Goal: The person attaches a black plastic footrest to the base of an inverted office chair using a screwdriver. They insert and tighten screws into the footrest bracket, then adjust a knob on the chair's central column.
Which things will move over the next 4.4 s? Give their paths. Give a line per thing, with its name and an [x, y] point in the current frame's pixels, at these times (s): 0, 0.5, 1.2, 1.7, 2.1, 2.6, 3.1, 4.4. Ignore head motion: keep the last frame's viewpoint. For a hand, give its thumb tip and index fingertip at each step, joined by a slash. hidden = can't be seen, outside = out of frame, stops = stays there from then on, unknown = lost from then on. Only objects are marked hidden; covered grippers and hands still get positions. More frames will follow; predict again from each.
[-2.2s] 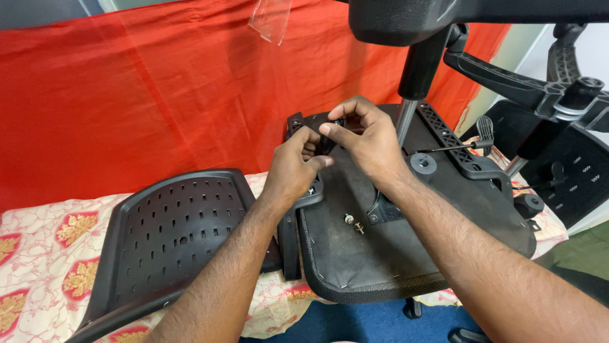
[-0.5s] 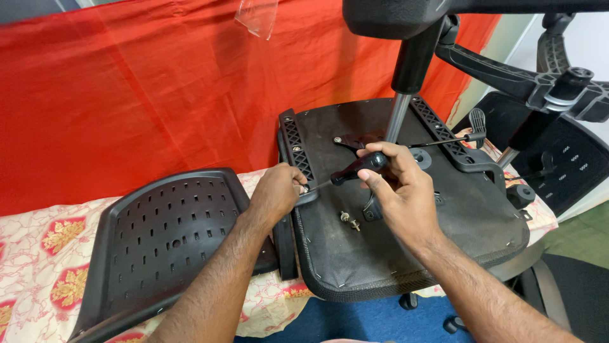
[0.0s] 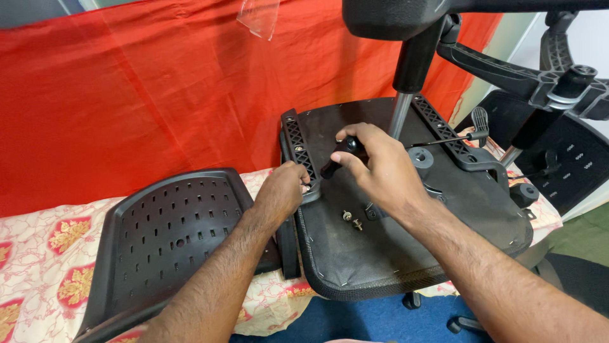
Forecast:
black-handled screwdriver: [330, 169] [329, 181] [324, 224] [319, 231] [320, 231] [327, 230] [345, 223] [391, 221]
small silver screw: [305, 188] [305, 191] [305, 192] [306, 189] [304, 189] [305, 185] [310, 179] [342, 214]
left hand: [304, 189]/[306, 182] [299, 192]/[306, 187] [305, 190]/[304, 187] [306, 188]/[306, 184] [305, 187]/[304, 182] [303, 185]/[303, 182] [304, 171]/[306, 171] [351, 208]/[345, 202]
right hand: [335, 156]/[344, 136] [332, 176]/[354, 162] [328, 245]/[328, 251] [320, 255]/[328, 247] [322, 255]/[334, 241] [332, 256]/[341, 243] [345, 246]/[343, 241] [401, 245]/[396, 233]

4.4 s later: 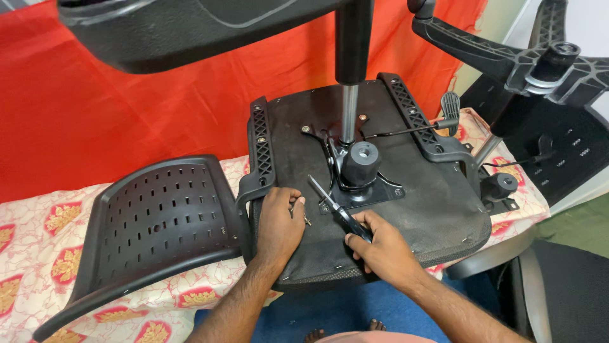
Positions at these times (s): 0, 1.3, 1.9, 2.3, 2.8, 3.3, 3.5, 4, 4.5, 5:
black-handled screwdriver: [341, 214] [362, 218] [363, 207] [432, 152] [382, 58] [382, 58] [384, 60] [465, 107] [474, 112] [464, 108]
left hand: [302, 201]/[298, 195] [299, 193]/[296, 193] [288, 190]/[284, 186] [249, 185]/[244, 192] [252, 189]/[254, 201] [252, 189]/[256, 202] [251, 187]/[254, 200] [250, 184]/[245, 188] [314, 164]/[299, 154] [385, 137]/[365, 134]
right hand: [347, 239]/[346, 227] [378, 240]/[370, 218] [372, 232]/[376, 222] [405, 150]/[404, 165] [355, 51]/[352, 48] [358, 49]/[367, 37] [362, 52]/[365, 44] [446, 111]/[448, 108] [456, 113]/[460, 114] [447, 97]/[450, 116]

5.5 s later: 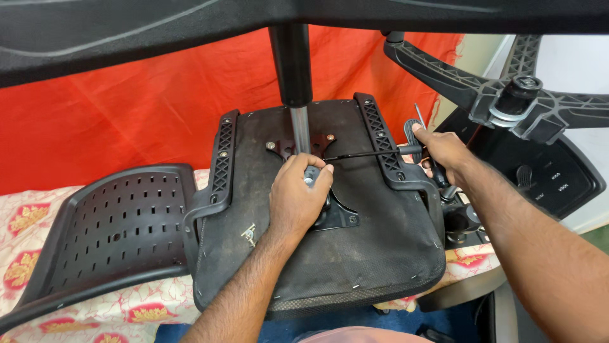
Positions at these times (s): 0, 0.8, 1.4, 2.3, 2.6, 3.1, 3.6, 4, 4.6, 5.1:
black-handled screwdriver: [427, 143] [434, 145] [411, 123] [421, 77] [400, 89] [387, 87] [389, 89] [390, 91] [387, 92] [384, 94]
black office chair: [304, 165] [297, 166] [294, 155] [374, 152] stops
left hand: [330, 169]/[320, 168] [324, 177]/[312, 173] [316, 159]/[308, 166] [374, 112]/[365, 116] [393, 103]/[382, 95] [391, 103]/[380, 101] [396, 103]/[376, 103] [392, 102]/[391, 97] [392, 105]/[384, 97] [395, 108]/[374, 108]
right hand: [413, 126]/[416, 153] [411, 139]/[418, 155] [417, 142]/[431, 111] [414, 69]/[429, 38] [401, 77]/[409, 47] [391, 77]/[380, 61] [387, 69]/[382, 60] [391, 70]/[386, 62] [386, 75]/[392, 59] [391, 75]/[382, 65]

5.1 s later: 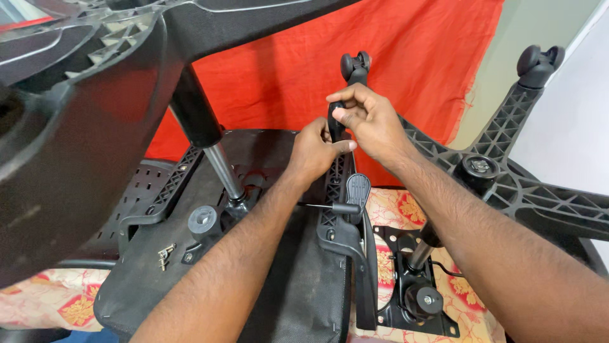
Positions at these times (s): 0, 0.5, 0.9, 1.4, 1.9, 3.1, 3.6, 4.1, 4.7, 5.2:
left hand: [352, 148]/[331, 143] [349, 141]/[342, 136] [359, 145]/[337, 139] [344, 138]/[339, 127] [352, 137]/[325, 136] [351, 132]/[335, 117] [343, 130]/[336, 121] [349, 131]/[333, 128] [351, 132]/[342, 117] [341, 127]/[348, 120]
right hand: [338, 114]/[331, 103] [333, 109]/[332, 100] [338, 111]/[340, 101] [342, 104]/[331, 100] [327, 108]/[322, 105] [329, 103]/[325, 99] [336, 96]/[327, 95] [331, 110]/[332, 103] stops

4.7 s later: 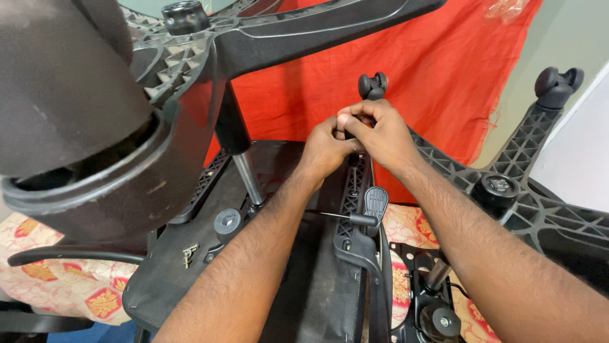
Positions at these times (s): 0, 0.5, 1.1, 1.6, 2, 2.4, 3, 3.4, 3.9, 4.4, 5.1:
left hand: [365, 146]/[357, 132] [356, 141]/[363, 135] [366, 145]/[350, 142] [357, 142]/[363, 138] [366, 148]/[350, 141] [368, 142]/[344, 142] [357, 143]/[358, 136] [365, 147]/[346, 143] [359, 139]/[362, 137] [362, 145]/[341, 139] [360, 139]/[358, 136]
right hand: [345, 121]/[344, 116] [348, 122]/[343, 118] [344, 123]/[347, 118] [357, 122]/[347, 115] [357, 115]/[341, 119] [350, 122]/[345, 111] [356, 118]/[346, 114] [349, 117]/[352, 115] [358, 119]/[357, 114] [346, 119]/[347, 118] [359, 115]/[343, 115]

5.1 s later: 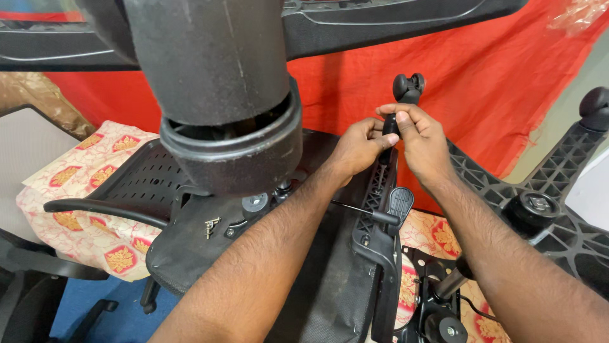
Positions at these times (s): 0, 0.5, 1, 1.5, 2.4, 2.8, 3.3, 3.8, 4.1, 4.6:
left hand: [394, 137]/[392, 134] [397, 143]/[376, 136] [396, 140]/[390, 137] [400, 141]/[383, 133] [395, 140]/[383, 130] [400, 133]/[397, 131] [392, 137]/[386, 133] [399, 142]/[377, 137] [389, 135]/[393, 134] [392, 140]/[373, 135]
right hand: [400, 112]/[382, 109] [385, 113]/[382, 109] [396, 112]/[380, 110] [382, 113]/[381, 105] [381, 116]/[384, 112] [396, 113]/[394, 108] [392, 112]/[379, 107] [387, 117]/[386, 109] [391, 116]/[380, 111] [373, 118]/[377, 109]

